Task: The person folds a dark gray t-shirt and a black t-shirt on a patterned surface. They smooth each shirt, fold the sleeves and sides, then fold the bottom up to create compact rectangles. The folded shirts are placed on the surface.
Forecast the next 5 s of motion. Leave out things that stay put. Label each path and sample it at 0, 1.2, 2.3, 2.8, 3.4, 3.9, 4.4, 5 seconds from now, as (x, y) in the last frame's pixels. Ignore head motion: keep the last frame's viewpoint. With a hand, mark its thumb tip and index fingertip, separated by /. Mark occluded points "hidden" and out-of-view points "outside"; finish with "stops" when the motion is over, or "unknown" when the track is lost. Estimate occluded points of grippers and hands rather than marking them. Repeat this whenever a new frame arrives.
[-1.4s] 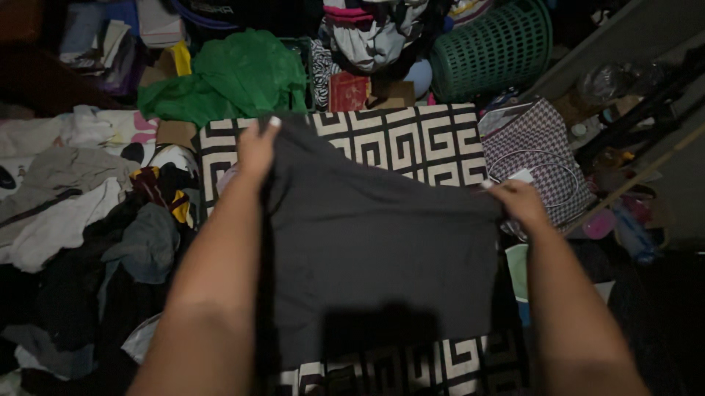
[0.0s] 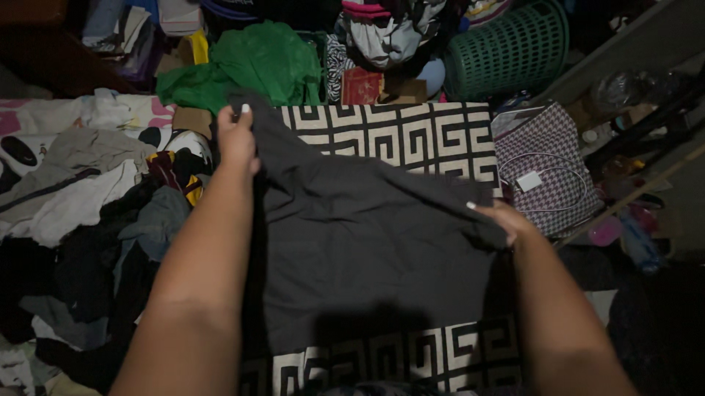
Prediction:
dark gray printed t-shirt: (369, 247) (368, 242) (367, 279) (365, 275) (336, 292) (315, 280) (312, 286) (362, 295)
left hand: (247, 109)/(242, 104) (255, 104)/(252, 99) (244, 234)/(232, 233) (265, 261)/(238, 246) (290, 318)/(280, 314) (304, 284)/(281, 258) (303, 236)/(289, 216) (342, 319)/(345, 290)
right hand: (473, 205)/(478, 206) (475, 166)/(490, 164) (488, 243)/(502, 240) (482, 247)/(504, 247) (437, 267)/(445, 238) (384, 280)/(402, 266) (369, 294)/(369, 275) (441, 288)/(424, 282)

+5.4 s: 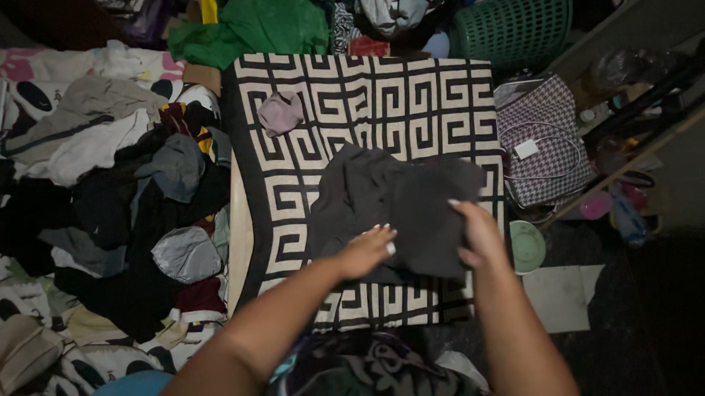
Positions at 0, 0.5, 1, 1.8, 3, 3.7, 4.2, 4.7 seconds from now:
dark gray printed t-shirt: (394, 215) (338, 218) (366, 188) (433, 137) (493, 97) (481, 100) (466, 115) (456, 129)
left hand: (390, 243)/(395, 227) (299, 201)/(303, 198) (276, 229)/(263, 213) (333, 172)/(322, 156) (396, 86)/(399, 108) (374, 125)/(379, 131) (373, 140)/(362, 154) (365, 174)/(351, 172)
right hand: (451, 202)/(441, 200) (373, 212)/(386, 200) (405, 186)/(408, 174) (472, 162)/(499, 153) (522, 153)/(525, 144) (504, 159)/(503, 157) (491, 160)/(490, 163) (476, 193)/(474, 205)

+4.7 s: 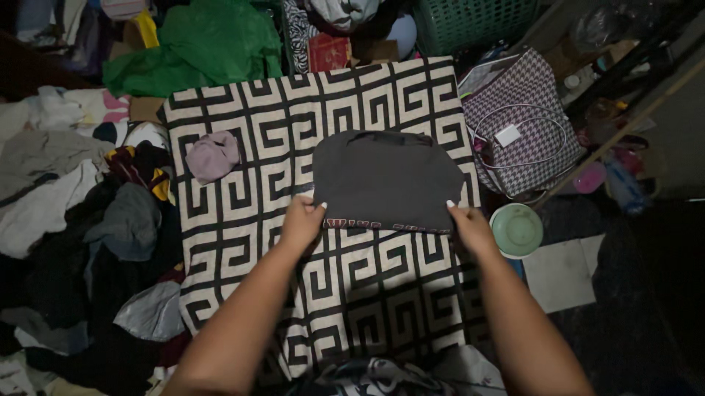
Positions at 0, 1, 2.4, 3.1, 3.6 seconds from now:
dark gray printed t-shirt: (387, 181) (390, 122) (381, 123) stops
black pants: (57, 259) (57, 259) (86, 232) (45, 221) (64, 215)
left hand: (325, 204)/(311, 202) (354, 154)/(337, 126) (94, 269)/(45, 271) outside (80, 275)/(15, 293)
right hand: (447, 205)/(448, 216) (462, 139)/(471, 114) (357, 267)/(347, 257) (328, 257)/(316, 254) (360, 288)/(347, 283)

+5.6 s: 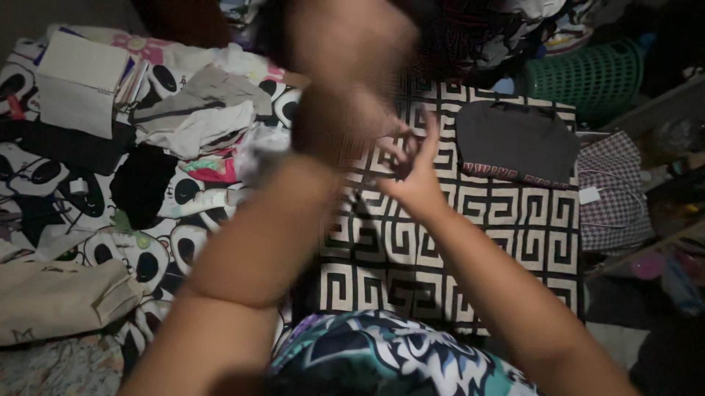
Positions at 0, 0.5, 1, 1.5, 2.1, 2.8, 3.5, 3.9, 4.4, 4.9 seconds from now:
black pants: (408, 38) (449, 182) (414, 199) (416, 212) (415, 197) (465, 221) (456, 227) (473, 236) (527, 262) (526, 253)
left hand: (423, 69)/(401, 20) (474, 201)/(457, 178) (463, 256)/(445, 240) (462, 263)/(452, 252) (497, 239)/(473, 227) (473, 179)/(442, 170) (497, 205)/(485, 213) outside (533, 208)/(518, 204) (583, 332)/(559, 323)
right hand: (383, 172)/(405, 125) (481, 212)/(478, 195) (442, 306)/(437, 294) (482, 261)/(504, 246) (470, 235)/(458, 230) (473, 228)/(462, 223) (481, 252)/(470, 248) (507, 287)/(496, 282) (521, 310)/(510, 305) (536, 335)/(526, 329)

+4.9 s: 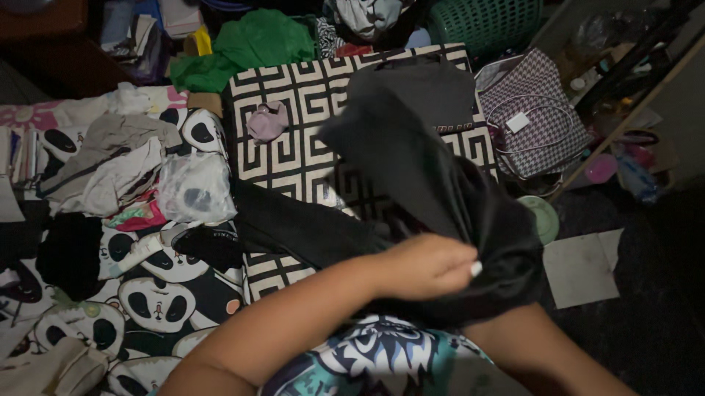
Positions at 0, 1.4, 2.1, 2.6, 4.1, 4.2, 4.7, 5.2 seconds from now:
black pants: (430, 209) (387, 198) (359, 214) (390, 128) (412, 182) (421, 187) (434, 201) (437, 187)
left hand: (470, 276)/(454, 273) (288, 150)/(286, 147) (345, 190)/(348, 198) (302, 140)/(326, 136) (391, 171)/(371, 166) (404, 178)/(388, 183) (455, 275)/(433, 286) (416, 167)/(405, 172)
right hand: (471, 282)/(463, 279) (501, 171)/(502, 167) (366, 194)/(364, 168) (478, 118)/(468, 107) (425, 215)/(424, 207) (433, 224)/(432, 215) (455, 255)/(453, 244) (454, 259)/(451, 248)

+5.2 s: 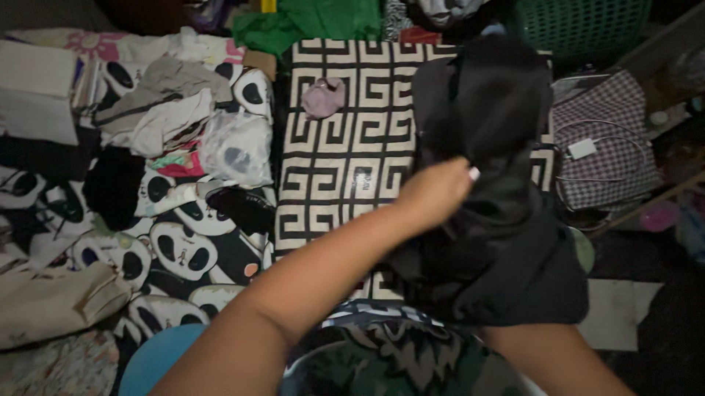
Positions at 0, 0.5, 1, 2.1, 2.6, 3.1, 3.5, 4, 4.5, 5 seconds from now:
black pants: (490, 204) (490, 217) (474, 209) (454, 165) (417, 174) (433, 169) (430, 169) (437, 148) (420, 123) (427, 128)
left hand: (477, 179)/(462, 181) (460, 287)/(446, 281) (462, 275)/(476, 234) (321, 166)/(308, 155) (382, 193)/(390, 176) (394, 147)/(392, 125) (396, 199)/(412, 175) (376, 166)/(382, 150) (324, 79)/(329, 66) (334, 106)/(344, 88)
right hand: (488, 280)/(487, 268) (485, 271)/(483, 257) (451, 222)/(448, 208) outside (465, 185)/(438, 158) (432, 177)/(436, 160) (448, 157)/(464, 153) (477, 155)/(487, 144) (524, 147)/(527, 134) (531, 109)/(538, 88)

